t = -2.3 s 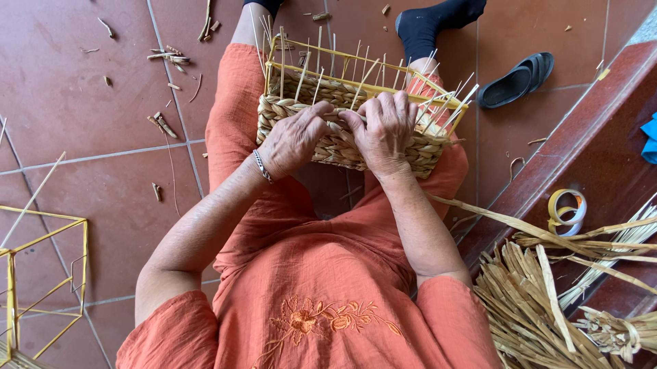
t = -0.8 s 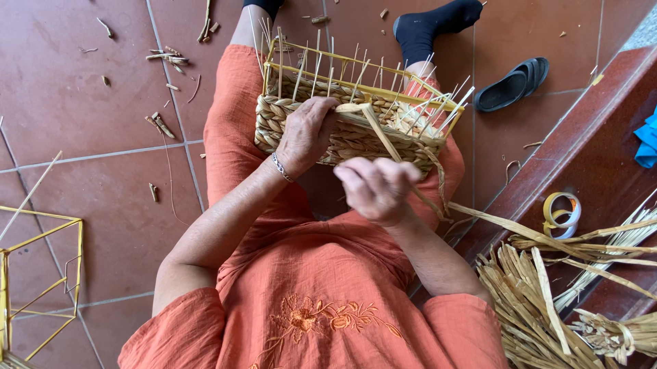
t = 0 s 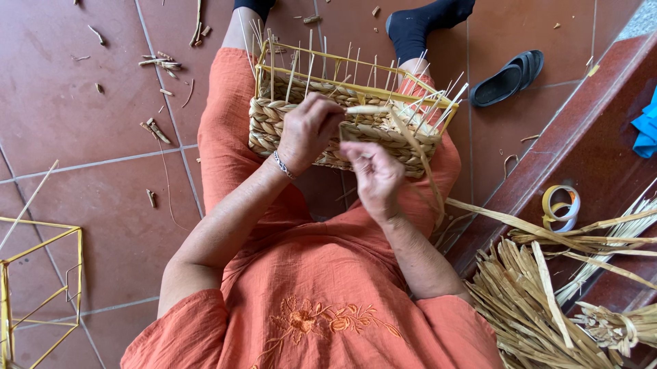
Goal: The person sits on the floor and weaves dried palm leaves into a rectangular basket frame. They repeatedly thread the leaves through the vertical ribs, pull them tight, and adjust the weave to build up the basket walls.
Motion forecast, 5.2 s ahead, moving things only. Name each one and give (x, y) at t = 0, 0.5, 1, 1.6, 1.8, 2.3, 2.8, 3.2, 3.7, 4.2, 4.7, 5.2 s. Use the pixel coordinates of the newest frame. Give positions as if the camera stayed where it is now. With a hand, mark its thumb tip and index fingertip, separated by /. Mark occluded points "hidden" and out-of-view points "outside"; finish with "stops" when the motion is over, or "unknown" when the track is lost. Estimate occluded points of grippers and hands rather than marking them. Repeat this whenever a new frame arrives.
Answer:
rectangular woven basket with yellow frame: (349, 113) (348, 112) (349, 112) (348, 114) (348, 115) (351, 117) (348, 115) (347, 116) (350, 117) (348, 118) (337, 121) (303, 114)
dried palm leaf strip: (411, 138) (375, 180) (359, 164) (364, 159) (388, 158) (407, 87) (408, 68) (405, 100) (402, 145) (396, 143) (426, 158) (395, 158)
dried palm leaf strip: hidden hidden hidden hidden hidden hidden hidden hidden hidden (395, 162) (387, 189) (387, 189)
left hand: (339, 115)/(338, 108) (336, 137)/(338, 127) (329, 130)/(333, 125) (339, 125)/(348, 108) (336, 136)/(352, 114) (348, 117)/(346, 106) (346, 129)/(348, 111) (347, 141)/(353, 121) (263, 97)/(258, 90) (259, 93)/(255, 100) (237, 100)/(241, 101) (194, 104)/(193, 106)
right hand: (353, 148)/(351, 143) (354, 124)/(361, 117) (347, 121)/(356, 124) (370, 174)/(378, 167) (397, 166)/(404, 162) (379, 131)/(379, 123) (366, 108)/(365, 100) (381, 111)/(374, 103) (374, 115)/(374, 113) (419, 132)/(408, 144) (502, 168)/(485, 161) (412, 194)/(415, 192)

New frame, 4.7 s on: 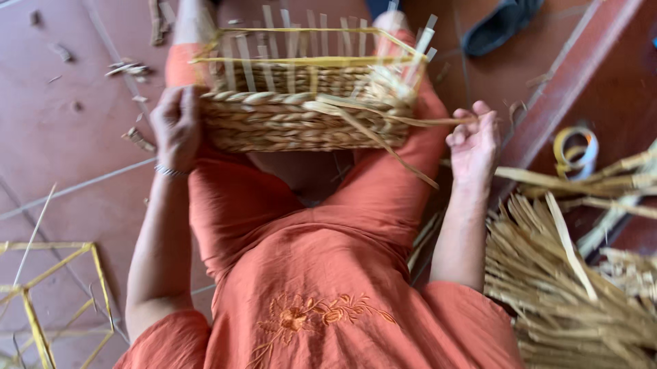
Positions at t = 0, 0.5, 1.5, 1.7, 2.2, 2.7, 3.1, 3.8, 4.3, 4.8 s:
rectangular woven basket with yellow frame: (308, 94) (273, 94) (260, 94) (255, 97) (265, 105) (294, 82) (282, 60) (254, 35) (257, 52) (278, 68)
black scissors: hidden hidden hidden hidden hidden (461, 298) (353, 140) (220, 61) (364, 80) (452, 134)
dried palm leaf strip: (406, 119) (370, 124) stops
left hand: (195, 91)/(200, 91) (154, 103)/(154, 106) (132, 80)/(134, 72) (135, 80)/(145, 66) (143, 122)/(134, 97) (210, 112)/(200, 99) (201, 89)/(193, 78) (157, 66)/(142, 58) (115, 68)/(103, 54) (187, 76)/(185, 62)
right hand: (495, 115)/(476, 111) (407, 159)/(411, 156) (407, 229)/(408, 230) (458, 294)/(449, 300) (467, 286)/(479, 292) (460, 268)/(469, 253) (341, 177)/(352, 123) (213, 90)/(196, 36) (335, 81)/(357, 55) (436, 130)/(454, 116)

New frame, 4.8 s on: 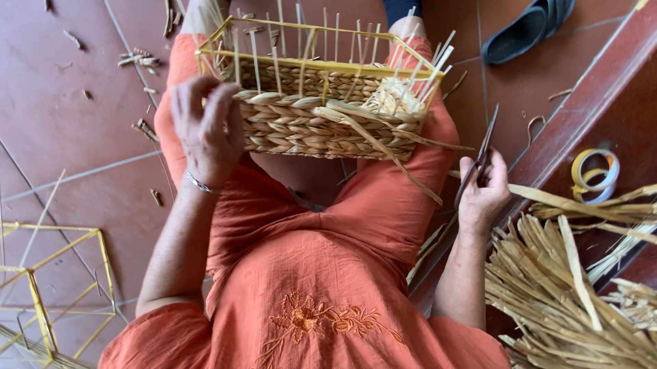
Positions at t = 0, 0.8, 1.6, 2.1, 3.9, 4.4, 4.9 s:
rectangular woven basket with yellow frame: (320, 94) (341, 117) (329, 119) (323, 133) (323, 133) (323, 133) (332, 97)
black scissors: (480, 164) (509, 185) (487, 124) stops
long dried palm leaf strip: hidden hidden (574, 311) (551, 295) (363, 176) (426, 241) (447, 137)
large bundle of dried palm leaves: (560, 302) (560, 302) outside outside (579, 299) stops
left hand: (237, 101)/(238, 90) (321, 146)/(322, 128) (297, 144)/(297, 129) (374, 204)/(394, 196) (263, 164)/(260, 155) (335, 223)/(338, 214) (315, 128)/(320, 116)
right hand: (465, 160)/(486, 148) (451, 169)/(464, 155) (547, 260)/(545, 257) (497, 244)/(498, 240) outside (375, 240)/(382, 228) (414, 123)/(420, 119)

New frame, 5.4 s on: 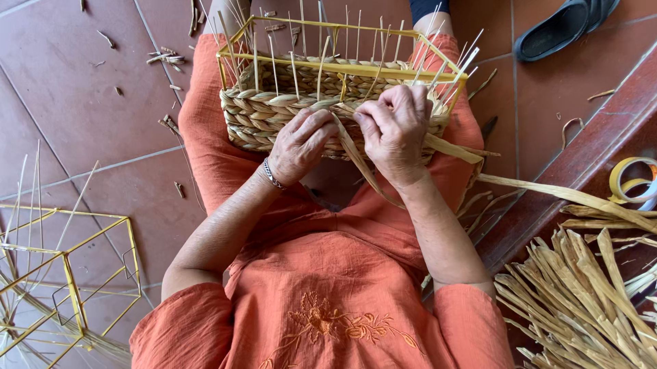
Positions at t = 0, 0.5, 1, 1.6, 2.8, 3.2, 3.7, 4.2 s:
rectangular woven basket with yellow frame: (339, 92) (337, 94) (336, 99) (332, 99) (331, 102) stops
long dried palm leaf strip: (431, 141) (440, 146) (426, 114) (439, 89) (422, 154) (438, 157) (449, 158) (442, 152)
dried palm leaf strip: (364, 172) (378, 135) hidden hidden hidden hidden hidden hidden
left hand: (327, 137)/(337, 124) (335, 116)/(343, 103) (351, 124)/(361, 104) (341, 103)/(337, 94) (352, 114)/(344, 110) (359, 116)/(370, 100) (371, 107)/(368, 103) (369, 116)/(375, 102)
right hand: (355, 112)/(364, 112) (366, 132)/(376, 120) (433, 116)/(445, 110) (361, 98)/(368, 98) (384, 126)/(408, 135) (389, 142)/(401, 142) (378, 146)/(391, 141) (386, 160)/(392, 144)

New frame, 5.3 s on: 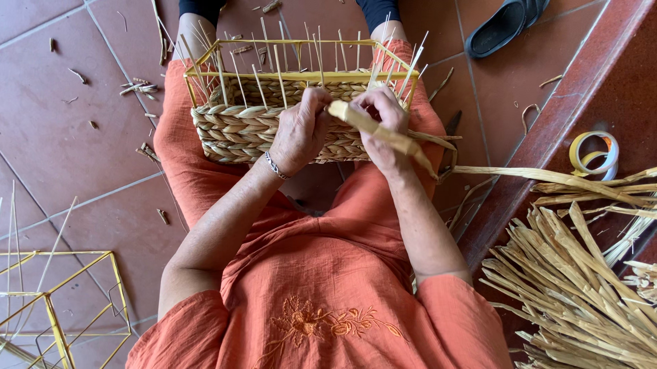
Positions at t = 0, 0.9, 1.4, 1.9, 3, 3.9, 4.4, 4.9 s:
long dried palm leaf strip: (385, 133) (424, 128) (391, 133) (409, 129) (399, 28) (400, 50) (434, 70) (414, 160)
left hand: (326, 110)/(325, 98) (333, 133)/(334, 129) (340, 106)/(337, 88) (336, 127)/(352, 109) (345, 107)/(335, 93) (347, 140)/(350, 136) (358, 109)/(352, 102) (359, 107)/(355, 93)
right hand: (351, 102)/(354, 102) (355, 113)/(378, 113) (385, 126)/(403, 131) (388, 157)/(395, 138) (368, 103)/(368, 98) (362, 119)/(376, 109) (390, 131)/(401, 125) (418, 136)/(426, 132)

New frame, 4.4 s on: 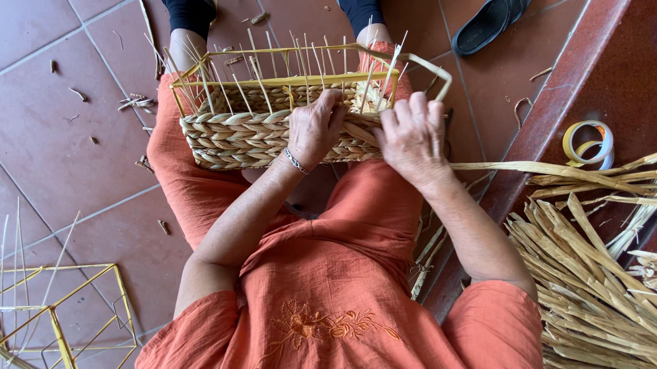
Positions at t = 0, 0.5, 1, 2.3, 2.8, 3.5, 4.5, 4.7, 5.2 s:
long dried palm leaf strip: (416, 64) (404, 155) (388, 141) (426, 100) (417, 112) (423, 126) (428, 30) (443, 56) (417, 115)
left hand: (344, 107)/(337, 101) (346, 106)/(341, 92) (346, 125)/(355, 109) (359, 124)/(364, 105) (353, 131)/(356, 122) (362, 118)/(369, 105) (365, 106)/(355, 88) (375, 113)/(367, 104) (368, 131)/(377, 119)
right hand: (378, 128)/(387, 121) (406, 131)/(414, 126) (392, 150)/(399, 142) (377, 122)/(376, 115) (378, 110)/(400, 108) (388, 149)/(401, 135) (387, 82)/(395, 82) (385, 122)/(389, 121) (389, 115)/(403, 108)

